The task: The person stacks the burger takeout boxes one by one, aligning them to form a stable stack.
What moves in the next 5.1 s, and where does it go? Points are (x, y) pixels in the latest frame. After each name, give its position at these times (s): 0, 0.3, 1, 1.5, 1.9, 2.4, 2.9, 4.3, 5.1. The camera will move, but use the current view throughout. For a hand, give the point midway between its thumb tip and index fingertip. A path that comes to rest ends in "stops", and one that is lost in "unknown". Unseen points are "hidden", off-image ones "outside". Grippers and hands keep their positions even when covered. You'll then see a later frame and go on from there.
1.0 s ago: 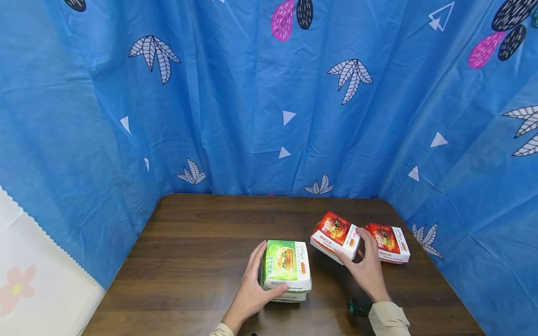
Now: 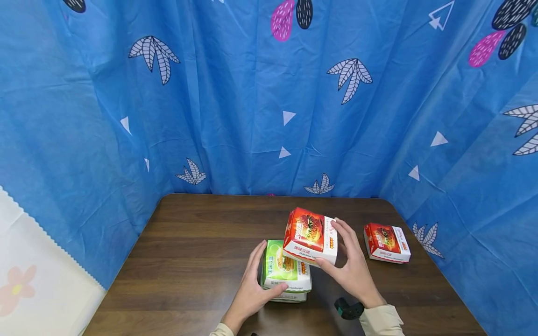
red and white burger box: (310, 237) (301, 242) (291, 249) stops
left hand: (276, 264) (276, 264) (275, 264) (276, 264) (275, 262) (272, 259) (273, 254) (278, 251) (278, 252)
right hand: (325, 242) (316, 247) (304, 253) (304, 255) (306, 255) (317, 251) (329, 245) (385, 247) (399, 249)

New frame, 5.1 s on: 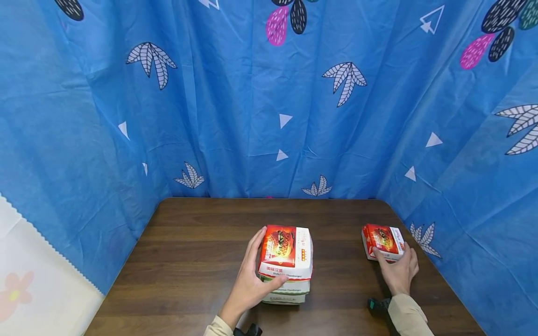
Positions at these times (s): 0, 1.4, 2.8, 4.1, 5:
red and white burger box: (383, 243) (383, 244) (366, 224) (322, 222) (295, 232)
right hand: (396, 250) (396, 251) (383, 232) (347, 227) (318, 234)

